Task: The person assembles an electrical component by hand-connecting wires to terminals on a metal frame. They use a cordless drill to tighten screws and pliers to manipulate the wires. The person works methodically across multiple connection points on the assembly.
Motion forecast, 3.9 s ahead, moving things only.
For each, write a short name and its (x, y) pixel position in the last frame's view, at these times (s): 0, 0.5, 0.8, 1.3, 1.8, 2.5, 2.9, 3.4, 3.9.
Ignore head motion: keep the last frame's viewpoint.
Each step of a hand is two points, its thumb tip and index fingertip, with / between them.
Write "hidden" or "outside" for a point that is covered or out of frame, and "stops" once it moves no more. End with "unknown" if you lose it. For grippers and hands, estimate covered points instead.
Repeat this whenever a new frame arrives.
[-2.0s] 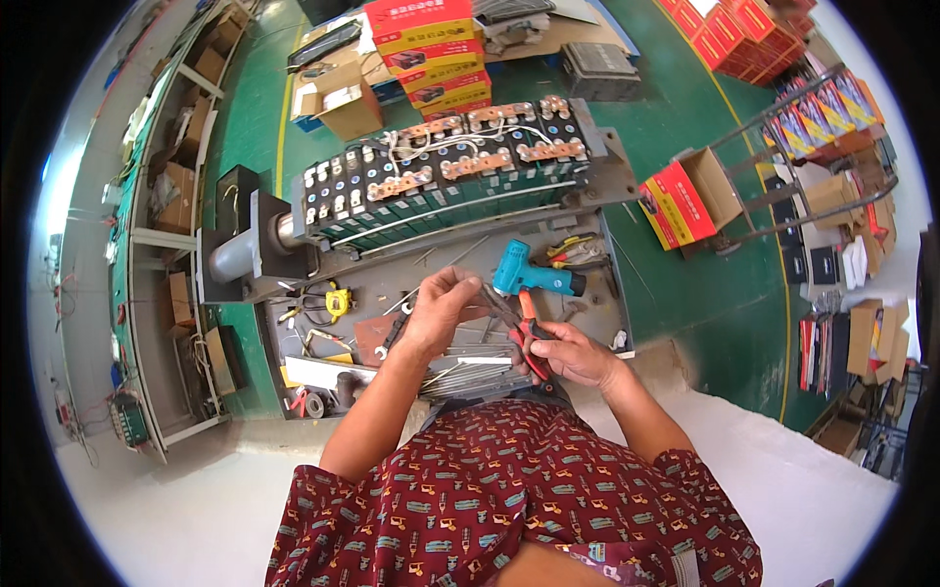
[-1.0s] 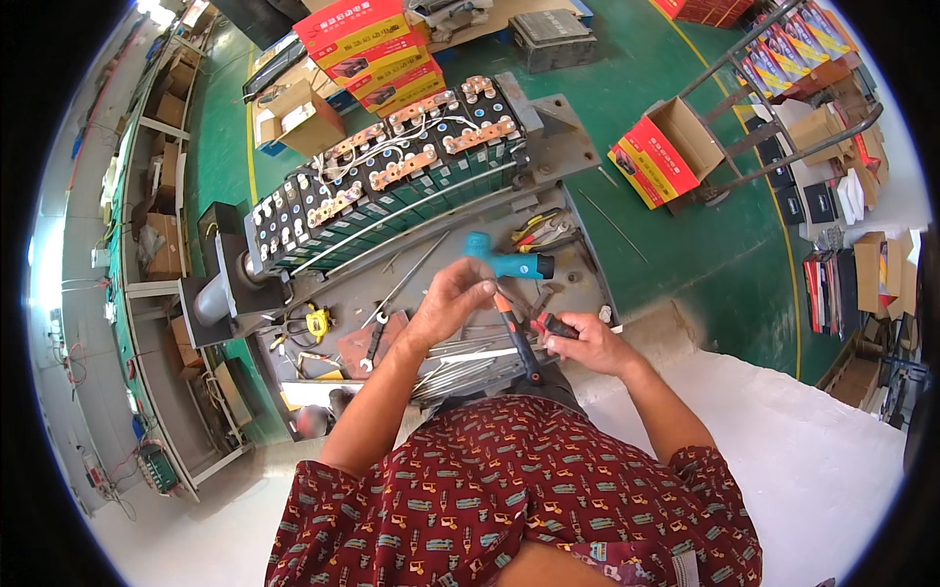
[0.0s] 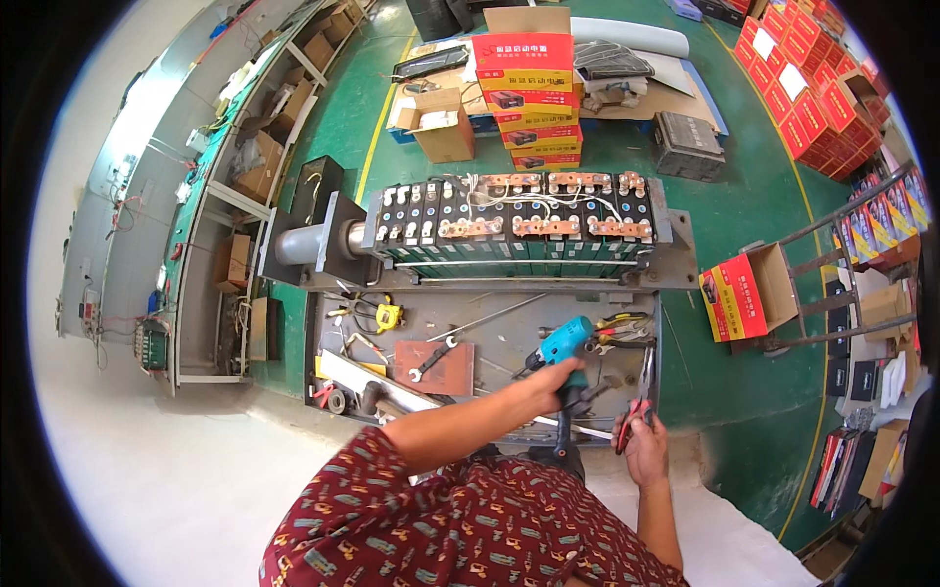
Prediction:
teal cordless drill: (566, 348) (348, 326) (342, 204) (393, 178) (412, 153) (410, 131) (408, 126) (399, 126) (393, 130)
red-handled needle-nose pliers: (640, 406) (536, 335) (496, 299) (486, 290) (478, 281) (469, 273) stops
left hand: (582, 361)/(582, 366) (370, 353)/(372, 338) (366, 232)/(365, 220) (415, 216)/(400, 206) (429, 195)/(411, 183) (441, 179)/(419, 167) (436, 178)/(413, 159) (420, 180)/(416, 152) (403, 191)/(404, 175)
right hand: (637, 419)/(632, 409) (535, 354)/(526, 337) (491, 313)/(483, 302) (479, 302)/(471, 294) (471, 291)/(463, 284) (458, 280)/(446, 280) stops

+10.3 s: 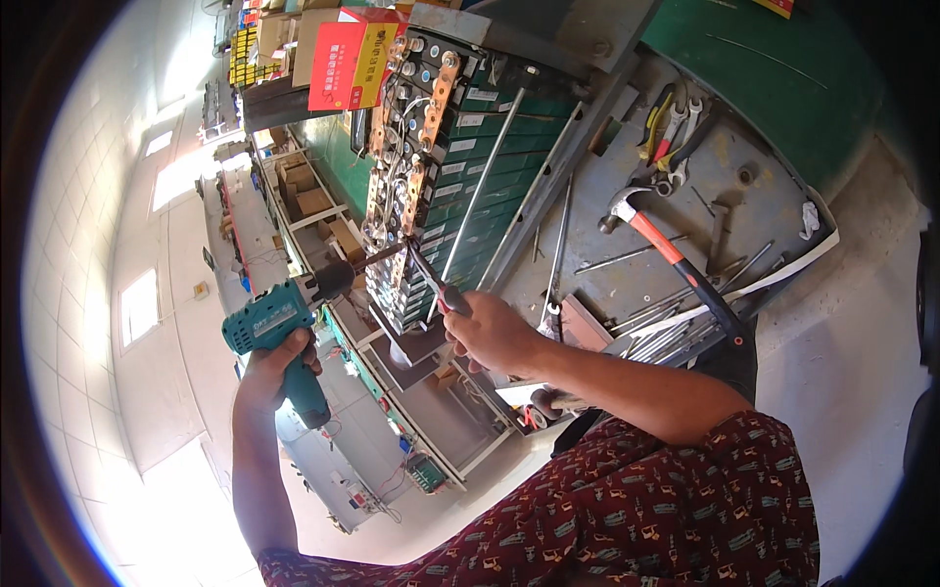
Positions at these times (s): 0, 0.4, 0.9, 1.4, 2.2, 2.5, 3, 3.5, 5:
teal cordless drill: (275, 324) (272, 323) (286, 329) (491, 412) (555, 373) stops
red-handled needle-nose pliers: (444, 292) (447, 292) (464, 290) (562, 290) (556, 351) (550, 350) (549, 353) (569, 355) (524, 383)
left hand: (304, 331)/(305, 329) (305, 329)/(306, 322) (325, 336)/(324, 326) (509, 430)/(487, 396) (474, 344)/(470, 339) (458, 308)/(448, 303) (461, 321)/(443, 318) (458, 325)/(455, 324) (478, 347)/(482, 353)
right hand: (443, 313)/(448, 325) (449, 314)/(453, 322) (463, 306)/(463, 305) (570, 310)/(564, 300) (559, 368)/(566, 356) (553, 366)/(562, 351) (555, 370)/(563, 357) (573, 374)/(580, 356) (526, 402)/(530, 386)

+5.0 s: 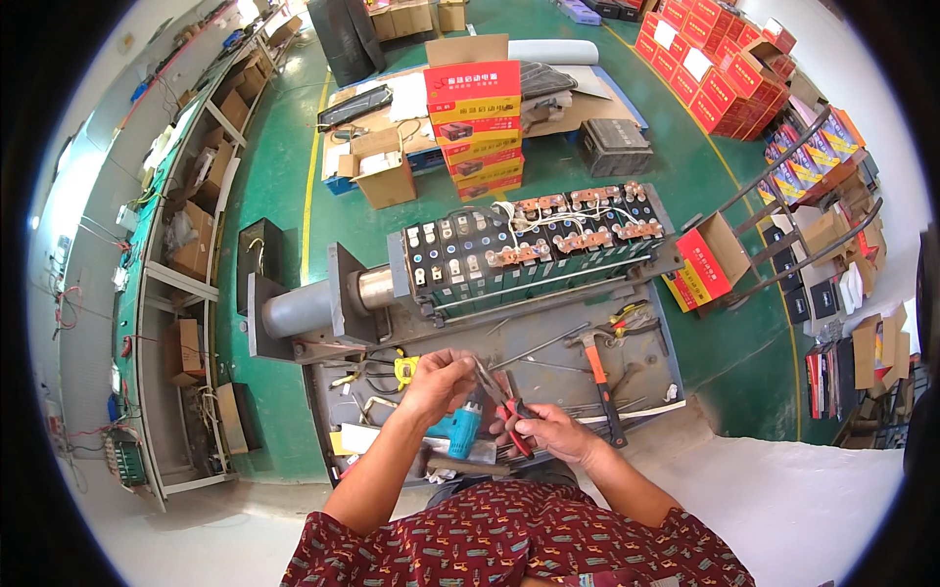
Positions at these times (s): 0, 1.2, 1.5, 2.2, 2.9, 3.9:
teal cordless drill: (458, 430) (458, 430) (458, 430) (458, 430) (458, 430) (356, 261)
red-handled needle-nose pliers: (510, 408) (512, 354) (506, 348) (496, 340) (529, 368) (505, 356)
left hand: (469, 361)/(467, 368) (481, 256)/(483, 249) (475, 253)/(474, 248) (477, 250)/(473, 246) (428, 397)/(436, 366) (361, 295)/(346, 265)
right hand: (519, 422)/(498, 417) (517, 372)/(499, 364) (507, 364)/(490, 353) (498, 357)/(481, 348) (532, 383)/(518, 377) (508, 372)/(490, 364)

